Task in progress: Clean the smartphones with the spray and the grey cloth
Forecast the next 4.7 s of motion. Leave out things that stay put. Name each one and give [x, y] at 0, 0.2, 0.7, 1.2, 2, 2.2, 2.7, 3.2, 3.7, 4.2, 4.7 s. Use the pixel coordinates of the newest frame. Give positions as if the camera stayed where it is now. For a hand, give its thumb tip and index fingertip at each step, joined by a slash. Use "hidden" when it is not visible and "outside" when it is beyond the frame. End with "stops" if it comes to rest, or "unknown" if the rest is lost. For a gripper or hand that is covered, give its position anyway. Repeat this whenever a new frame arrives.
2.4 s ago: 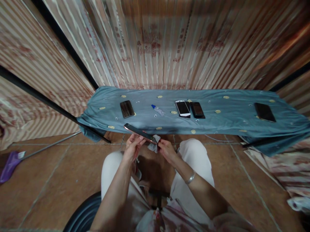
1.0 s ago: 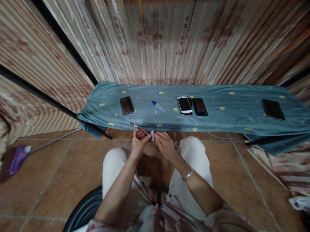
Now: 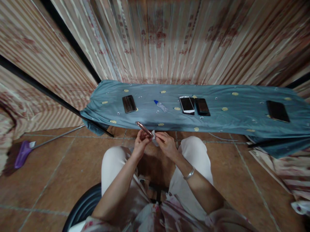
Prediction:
flip smartphone with checkered back: [145, 130] [146, 130] [146, 130] [149, 133] [152, 131] [152, 129] [152, 131] [152, 133] [151, 130] [151, 133] [149, 129]
small grey cloth: [154, 138] [154, 138] [150, 135] [150, 132] [159, 125] [160, 125] [155, 124] [153, 125] [156, 122] [153, 124] [158, 124]
left hand: [151, 138]/[145, 130] [154, 140]/[146, 129] [156, 140]/[148, 129] [156, 140]/[150, 130] [158, 142]/[150, 129] [154, 140]/[148, 128] [152, 141]/[148, 127] [152, 142]/[148, 127] [151, 141]/[146, 127] [151, 141]/[147, 127] [149, 139]/[144, 126]
right hand: [156, 137]/[151, 135] [156, 136]/[151, 134] [149, 131]/[146, 131] [149, 129]/[146, 129] [160, 124]/[158, 121] [161, 123]/[159, 119] [158, 125]/[154, 122] [157, 126]/[152, 124] [159, 125]/[156, 122] [156, 127]/[151, 124] [161, 127]/[157, 124]

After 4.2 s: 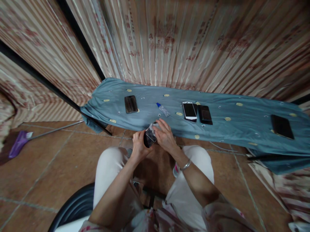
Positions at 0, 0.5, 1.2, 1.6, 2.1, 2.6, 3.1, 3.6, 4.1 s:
small grey cloth: [153, 128] [158, 128] [150, 131] [150, 129] [161, 126] [163, 127] [155, 125] [155, 125] [159, 125]
left hand: [150, 145]/[147, 130] [148, 142]/[144, 128] [153, 146]/[150, 131] [153, 146]/[150, 131] [152, 146]/[150, 131] [151, 143]/[146, 129] [155, 143]/[152, 136] [155, 141]/[154, 140] [154, 142]/[157, 145]
right hand: [156, 131]/[151, 127] [161, 131]/[157, 127] [153, 134]/[148, 130] [153, 133]/[149, 129] [162, 126]/[159, 123] [164, 126]/[160, 123] [159, 130]/[154, 122] [159, 128]/[154, 122] [161, 122]/[157, 123]

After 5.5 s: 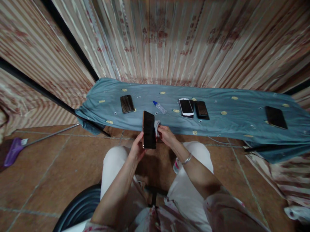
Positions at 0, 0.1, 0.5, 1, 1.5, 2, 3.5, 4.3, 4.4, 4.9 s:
flip smartphone with checkered back: [149, 130] [150, 131] [146, 131] [146, 133] [139, 131] [138, 132] [137, 131] [139, 129] [141, 129] [151, 134]
small grey cloth: [157, 128] [156, 128] [154, 130] [151, 131] [154, 136] [154, 139] [144, 135] [147, 139] [146, 140] [148, 133]
left hand: [144, 131]/[150, 132] [146, 133]/[150, 134] [146, 135]/[149, 129] [151, 140]/[149, 132] [144, 136]/[139, 130] [147, 137]/[136, 128] [145, 133]/[139, 131] [136, 127]/[143, 128] [137, 127]/[146, 129] [144, 128]/[151, 131]
right hand: [153, 127]/[153, 130] [153, 127]/[153, 129] [153, 129]/[152, 131] [151, 131]/[146, 129] [152, 133]/[149, 135] [151, 136]/[149, 139] [147, 136]/[142, 133] [149, 142]/[144, 139] [148, 143]/[144, 138] [151, 136]/[146, 133]

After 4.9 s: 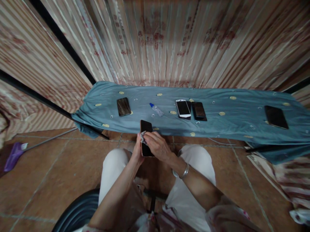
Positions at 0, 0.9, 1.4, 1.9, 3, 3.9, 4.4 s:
flip smartphone with checkered back: [147, 137] [151, 141] [148, 140] [143, 135] [152, 145] [151, 142] [150, 140]
small grey cloth: [143, 137] [153, 126] [144, 137] [138, 151] [149, 133] [155, 126] [158, 128]
left hand: [140, 132]/[147, 135] [145, 134]/[154, 134] [141, 134]/[149, 135] [135, 133]/[149, 138] [148, 135]/[153, 136] [146, 135]/[153, 137] [145, 134]/[149, 137]
right hand: [146, 139]/[141, 137] [155, 128]/[150, 124] [148, 141]/[140, 136] [145, 154]/[136, 150] [153, 139]/[145, 132] [157, 129]/[152, 123] [157, 127]/[155, 125]

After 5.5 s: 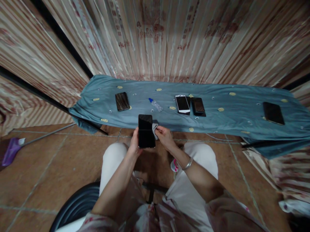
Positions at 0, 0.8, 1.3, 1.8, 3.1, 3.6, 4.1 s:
flip smartphone with checkered back: [146, 131] [141, 128] [142, 125] [139, 123] [148, 127] [152, 137] [154, 140]
small grey cloth: [155, 130] [152, 142] [151, 144] [147, 144] [145, 136] [150, 126] [156, 121]
left hand: [139, 126]/[144, 130] [135, 121]/[144, 121] [137, 120]/[143, 119] [136, 120]/[134, 116] [142, 125]/[149, 130] [150, 128]/[154, 128] [156, 134]/[156, 129]
right hand: [153, 130]/[151, 129] [149, 140]/[147, 141] [148, 141]/[148, 141] [144, 140]/[143, 142] [150, 141]/[142, 134] [154, 132]/[148, 124] [159, 124]/[153, 117]

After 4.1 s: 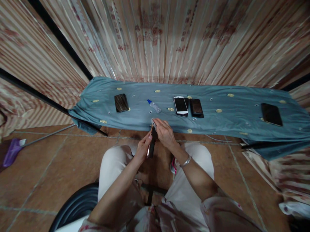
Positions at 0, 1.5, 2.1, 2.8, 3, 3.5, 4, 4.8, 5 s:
flip smartphone with checkered back: [152, 141] [146, 134] [142, 132] [139, 131] [138, 130] [137, 128] [136, 129] [141, 129] [145, 133]
small grey cloth: [154, 122] [155, 133] [153, 140] [152, 146] [150, 148] [149, 148] [144, 145] [137, 140] [139, 133]
left hand: [154, 136]/[154, 131] [140, 128]/[145, 130] [135, 128]/[143, 127] [131, 126]/[141, 124] [130, 125]/[139, 124] [134, 123]/[131, 119] [135, 124]/[133, 121] [133, 128]/[145, 131] [138, 130]/[144, 131]
right hand: [157, 126]/[151, 119] [152, 132]/[153, 136] [150, 138]/[152, 143] [148, 144]/[147, 147] [145, 143]/[146, 148] [145, 143]/[144, 145] unknown

